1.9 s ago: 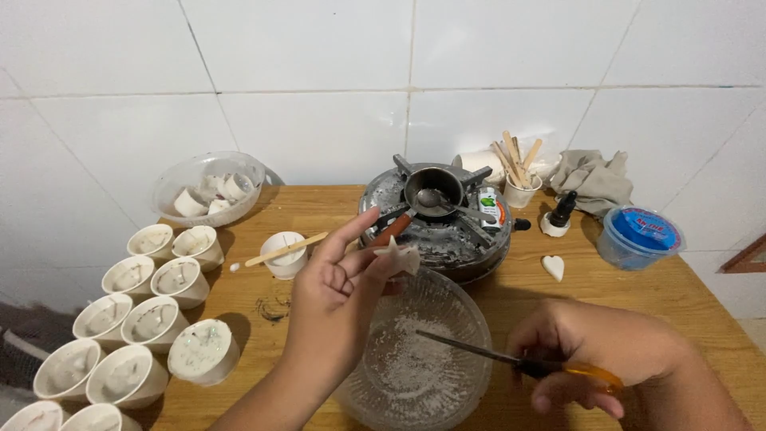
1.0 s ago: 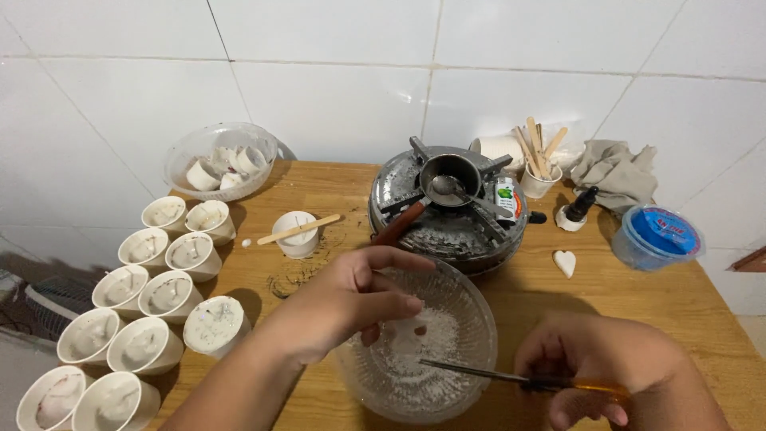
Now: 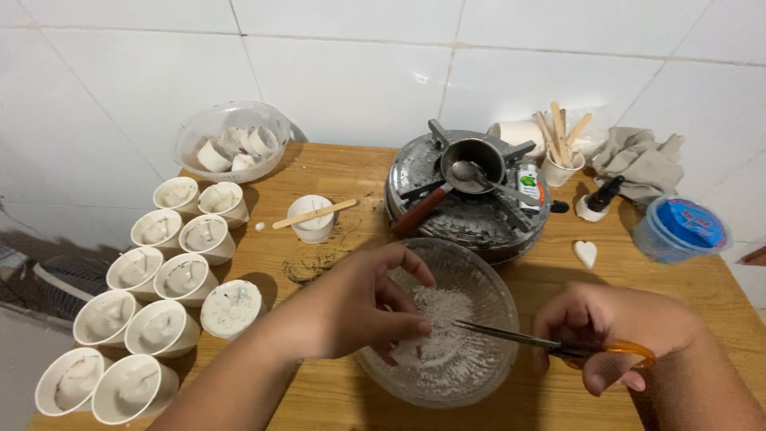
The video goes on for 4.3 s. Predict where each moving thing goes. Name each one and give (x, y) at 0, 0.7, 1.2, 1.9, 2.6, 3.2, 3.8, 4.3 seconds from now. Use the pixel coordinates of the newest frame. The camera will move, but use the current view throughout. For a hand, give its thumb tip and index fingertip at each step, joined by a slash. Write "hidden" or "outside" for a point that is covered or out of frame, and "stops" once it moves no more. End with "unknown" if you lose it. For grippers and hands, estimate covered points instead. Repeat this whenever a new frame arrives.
orange-handled scissors: (555, 346) (538, 330) (515, 325) (509, 325) (508, 334) (509, 345) stops
small white wax piece: (420, 292) (422, 261) (417, 239) (424, 242) (426, 250) (422, 256) stops
left hand: (430, 330)/(427, 294) (412, 245)/(376, 251) (397, 239)/(376, 223) (414, 254)/(381, 253) (425, 267)/(382, 281) (424, 275)/(377, 292) stops
right hand: (594, 390)/(540, 372) (530, 374)/(520, 348) (491, 360)/(510, 336) (486, 362)/(496, 329) (481, 365)/(510, 363) (493, 367)/(519, 375) (494, 368)/(516, 376) (491, 380)/(505, 373)

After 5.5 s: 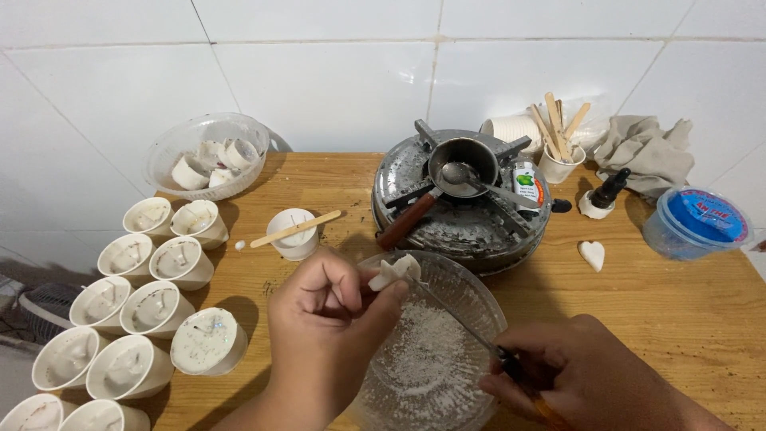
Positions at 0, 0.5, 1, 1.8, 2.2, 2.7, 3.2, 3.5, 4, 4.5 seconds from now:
small white wax piece: (396, 272) (394, 268) (394, 268) (393, 272) (394, 274) (396, 273) (394, 271) (392, 268) (400, 265) (414, 284)
left hand: (400, 287)/(350, 317) (397, 283)/(347, 305) (393, 285)/(345, 301) (394, 289)/(346, 321) (399, 288)/(354, 325) (402, 291)/(357, 322) (399, 289)/(355, 319) (397, 284)/(349, 313) (392, 285)/(365, 262) (409, 302)/(372, 294)
right hand: (480, 385)/(507, 390) (489, 383)/(521, 388) (492, 392)/(499, 382) (486, 401)/(502, 389) (478, 388)/(508, 386) (481, 379)/(512, 387) (484, 378)/(515, 381) (487, 376)/(523, 379) (482, 384)/(506, 373) (480, 380)/(501, 371)

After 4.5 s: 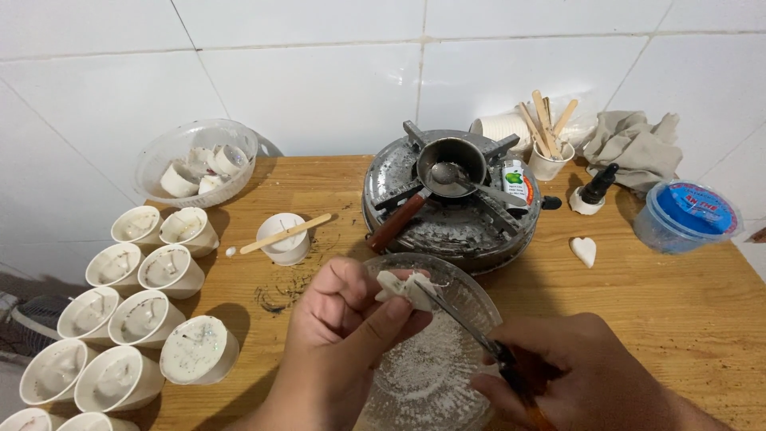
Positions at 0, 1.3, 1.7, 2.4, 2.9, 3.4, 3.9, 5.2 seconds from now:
left hand: (401, 307)/(363, 300) (403, 308)/(360, 311) (402, 308)/(362, 309) (405, 310)/(363, 312) (402, 310)/(364, 313) stops
right hand: (475, 383)/(496, 374) (476, 384)/(514, 379) stops

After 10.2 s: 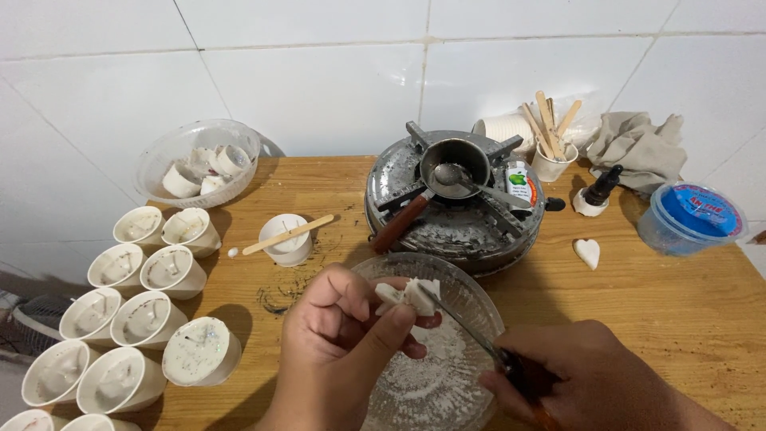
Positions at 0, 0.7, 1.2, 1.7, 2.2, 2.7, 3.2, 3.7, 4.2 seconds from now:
right hand: (485, 381)/(520, 381) (486, 380)/(513, 380) (492, 397)/(507, 390) (489, 379)/(520, 381) (489, 379)/(525, 381) (489, 385)/(514, 383) (490, 392)/(502, 380) (489, 378)/(519, 378) (489, 379)/(517, 379)

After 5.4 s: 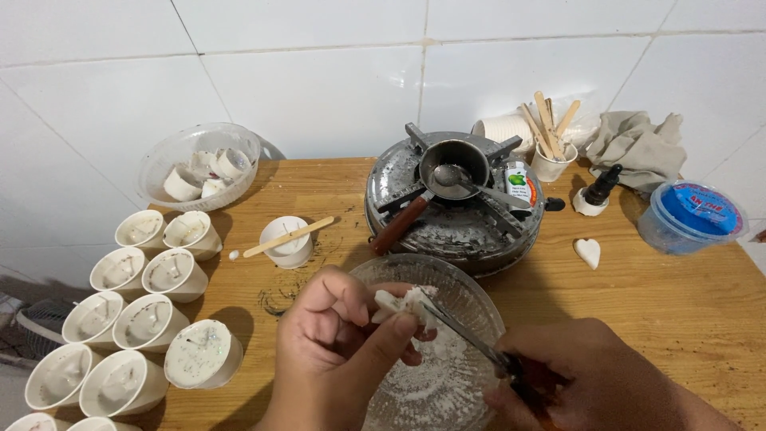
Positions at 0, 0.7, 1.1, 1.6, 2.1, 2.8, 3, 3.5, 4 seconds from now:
orange-handled scissors: (504, 362) (533, 350) (543, 359) (569, 388) (576, 373) (591, 361) (608, 383) (569, 382) (554, 403)
small white wax piece: (407, 304) (387, 291) (388, 281) (393, 289) (420, 301) (466, 331) (448, 306) (488, 364) (516, 392)
left hand: (410, 318)/(365, 322) (399, 304)/(361, 271) (388, 294)/(347, 275) (389, 300)/(378, 289) (418, 306)/(432, 278) (477, 339)/(471, 318) (447, 311)/(442, 291) (464, 367)/(471, 364) (495, 401)/(504, 384)
right hand: (492, 391)/(504, 382) (528, 375)/(563, 373) (526, 401)/(527, 384) (600, 422)/(520, 380) outside/(610, 370) (607, 416)/(644, 364) outside/(651, 402) (619, 354)/(529, 399) (584, 375)/(518, 421)

